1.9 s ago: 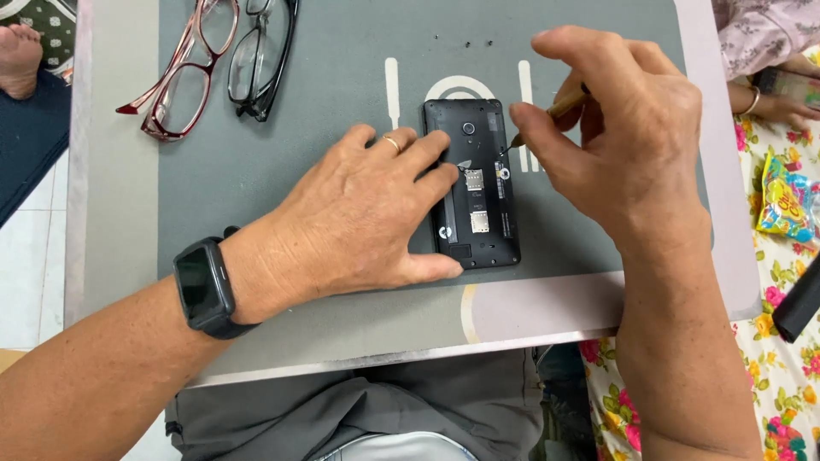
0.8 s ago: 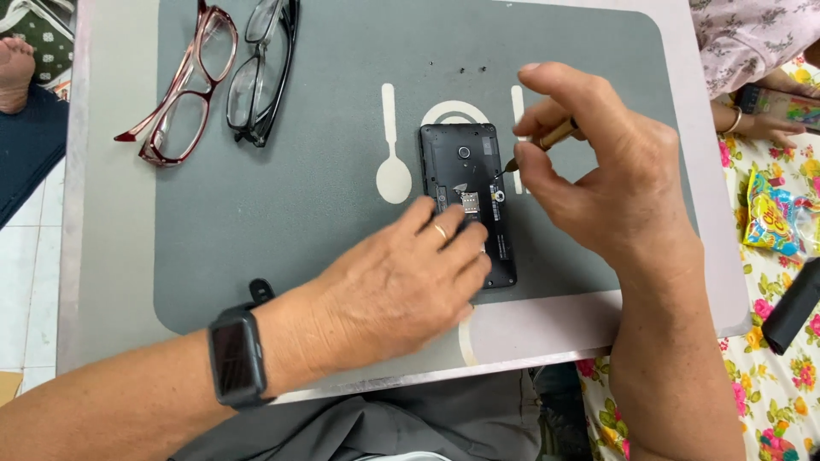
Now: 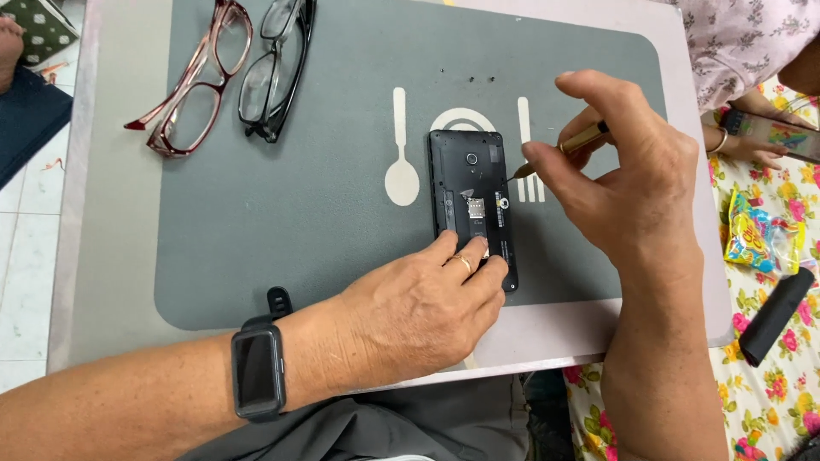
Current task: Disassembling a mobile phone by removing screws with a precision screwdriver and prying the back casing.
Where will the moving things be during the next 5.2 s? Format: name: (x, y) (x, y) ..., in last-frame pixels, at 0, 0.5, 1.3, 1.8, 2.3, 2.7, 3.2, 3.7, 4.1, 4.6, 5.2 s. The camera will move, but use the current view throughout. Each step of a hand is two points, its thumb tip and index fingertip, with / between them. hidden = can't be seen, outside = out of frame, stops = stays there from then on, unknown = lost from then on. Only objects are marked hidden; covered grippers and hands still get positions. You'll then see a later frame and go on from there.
left hand: (484, 300)/(491, 288) (477, 298)/(484, 286) (481, 291)/(482, 293) (478, 292)/(487, 289) (481, 289)/(483, 292) (481, 291)/(486, 290) (480, 282)/(487, 291) (477, 286)/(488, 286) (479, 295)/(489, 285) (478, 284)/(487, 286) (461, 279)/(486, 281)
right hand: (532, 140)/(564, 92) (542, 145)/(554, 110) (533, 143)/(559, 96) (548, 151)/(551, 97) (547, 159)/(539, 99) (548, 156)/(542, 95) (523, 149)/(531, 99) (545, 125)/(543, 122) (546, 142)/(531, 119) (530, 155)/(513, 114) (536, 150)/(529, 105)

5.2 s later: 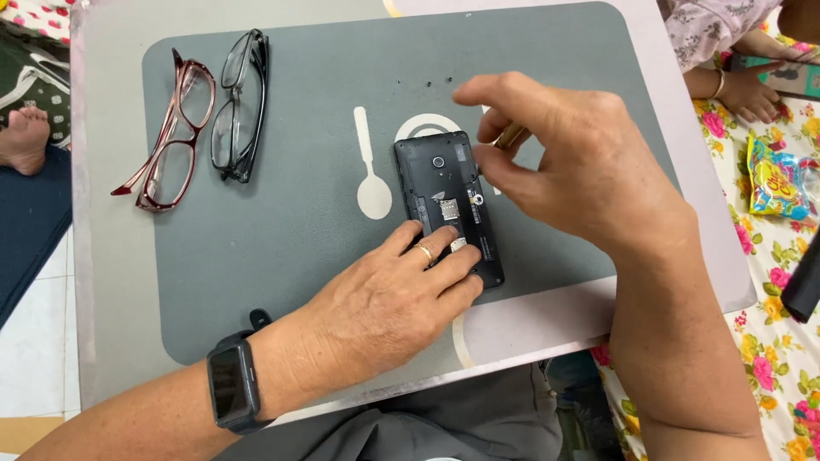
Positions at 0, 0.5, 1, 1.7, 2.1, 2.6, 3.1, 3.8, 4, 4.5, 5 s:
gold precision screwdriver: (509, 138) (516, 130) (516, 131) (513, 135) (515, 131) (555, 58) (529, 65) (559, 62) (560, 66) (556, 72) (556, 72)
left hand: (441, 281)/(465, 280) (446, 304)/(456, 271) (448, 302)/(451, 266) (448, 304)/(449, 266) (446, 304)/(450, 269) (445, 230)/(445, 206) (455, 113)/(452, 85) (449, 100)/(434, 124) (450, 100)/(444, 90) (462, 94)/(462, 86) (450, 88)/(451, 106)
right hand: (488, 144)/(466, 104) (497, 129)/(477, 91) (511, 139)/(482, 92) (511, 147)/(470, 76) (503, 136)/(475, 78) (541, 47)/outside (525, 53)/outside (558, 51)/outside (559, 53)/outside (570, 54)/(586, 15) (569, 56)/(583, 16)

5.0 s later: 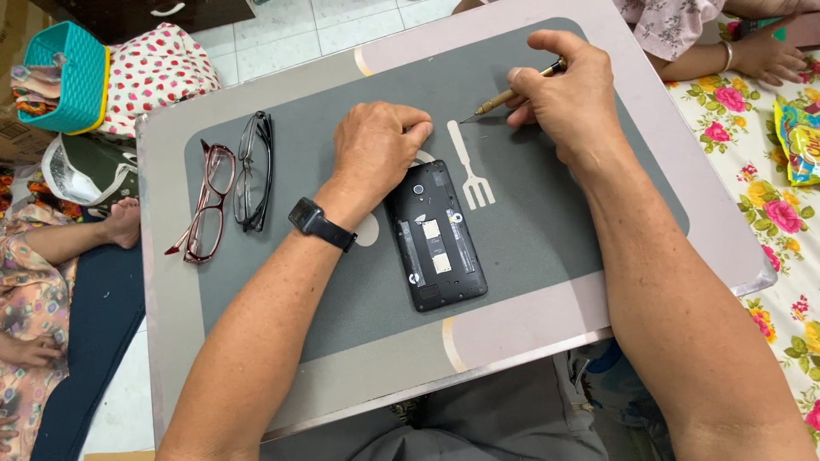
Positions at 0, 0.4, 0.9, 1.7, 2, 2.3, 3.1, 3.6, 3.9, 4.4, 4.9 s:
gold precision screwdriver: (512, 92) (509, 92) (519, 91) (520, 225) (521, 225) (517, 226) (518, 233) (492, 232) (497, 226) (497, 236) (480, 236)
left hand: (422, 124)/(427, 139) (581, 384)/(440, 383) outside (448, 290)/(444, 290) (451, 291)/(446, 290) (450, 288)/(442, 293) (451, 289)/(445, 290) (448, 289)/(444, 290) (440, 290)/(439, 295) (439, 294)/(427, 311) (438, 295)/(429, 307)
right hand: (517, 78)/(528, 39) (507, 76)/(525, 39) (525, 76)/(546, 79) (520, 186)/(505, 185) (517, 189)/(500, 189) (516, 190)/(499, 191) (521, 195)/(496, 204) (496, 226)/(456, 219) (474, 209)/(470, 199) (482, 225)/(468, 214) (468, 230)/(448, 213)

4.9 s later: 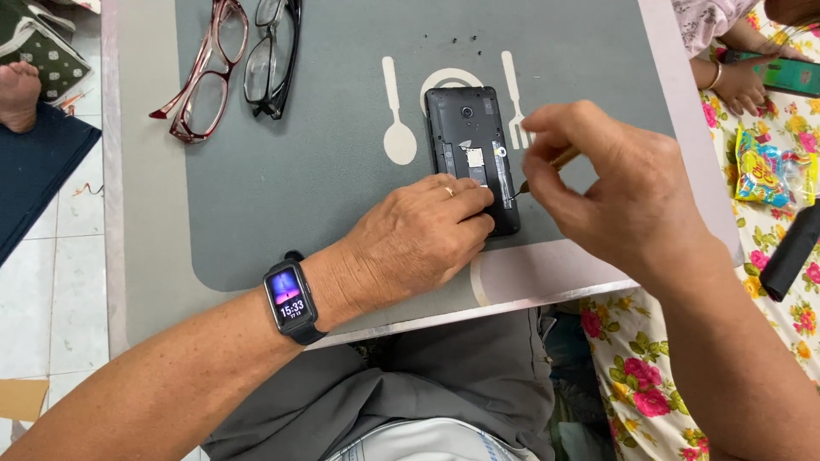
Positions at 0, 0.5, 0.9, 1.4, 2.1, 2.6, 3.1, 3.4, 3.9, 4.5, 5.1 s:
gold precision screwdriver: (557, 161) (567, 162) (568, 163) (556, 171) (571, 165) (571, 169) (574, 163) (569, 168) (551, 181) (551, 176) (533, 193)
left hand: (484, 221)/(470, 233) (483, 221)/(465, 238) (484, 222)/(467, 235) (482, 220)/(471, 232) (479, 228)/(474, 228) (481, 252)/(478, 241) (635, 176)/(650, 234) (371, 333)/(388, 358) (477, 152)/(465, 97) (472, 162)/(463, 106) (473, 168)/(468, 111)
right hand: (540, 155)/(532, 129) (537, 151)/(556, 131) (533, 154)/(556, 133) (555, 175)/(525, 147) (572, 171)/(552, 127) (543, 163)/(551, 140) (565, 165)/(563, 127) (561, 172)/(547, 142) (553, 176)/(537, 158) (547, 181)/(521, 162) (543, 158)/(539, 189)

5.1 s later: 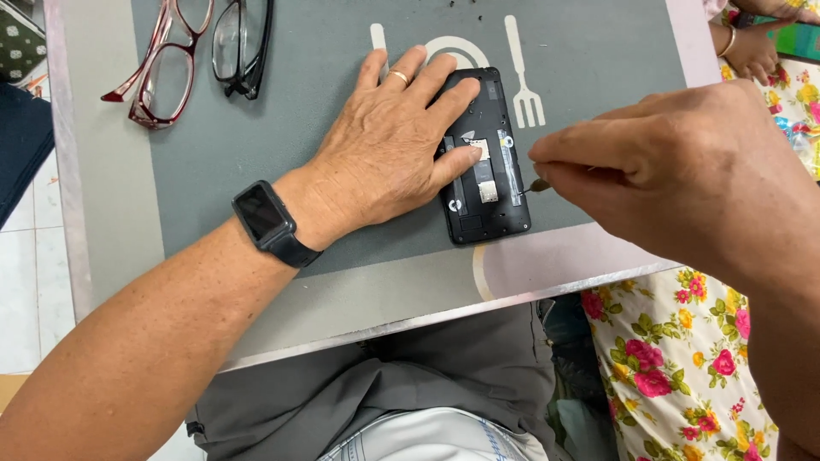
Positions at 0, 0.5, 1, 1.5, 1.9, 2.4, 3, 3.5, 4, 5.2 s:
gold precision screwdriver: (546, 182) (564, 174) (574, 167) (567, 169) (575, 164) (565, 173) (579, 162) (579, 165) (580, 165) (572, 170)
right hand: (558, 142)/(553, 177) (569, 168)/(553, 170) (568, 161)/(555, 118) (556, 150)/(545, 129) (568, 154)/(533, 128) (562, 168)/(519, 150) (570, 156)/(540, 123) (569, 154)/(547, 132) (576, 152)/(553, 114) (571, 165)/(524, 140)

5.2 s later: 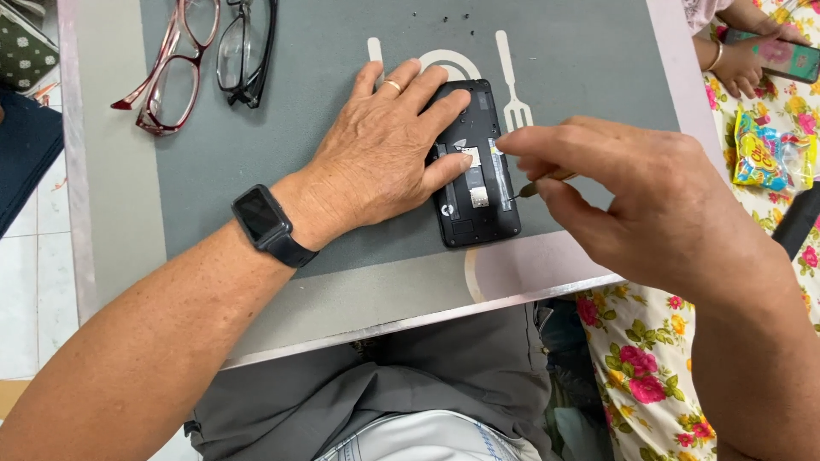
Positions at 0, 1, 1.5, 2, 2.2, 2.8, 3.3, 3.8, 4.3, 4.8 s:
right hand: (554, 172)/(509, 148) (567, 175)/(542, 163) (540, 174)/(539, 161) (558, 170)/(512, 132) (540, 159)/(523, 142) (569, 179)/(512, 105) (553, 167)/(506, 118) (529, 149)/(532, 132) (533, 142)/(535, 123) (559, 169)/(512, 144)

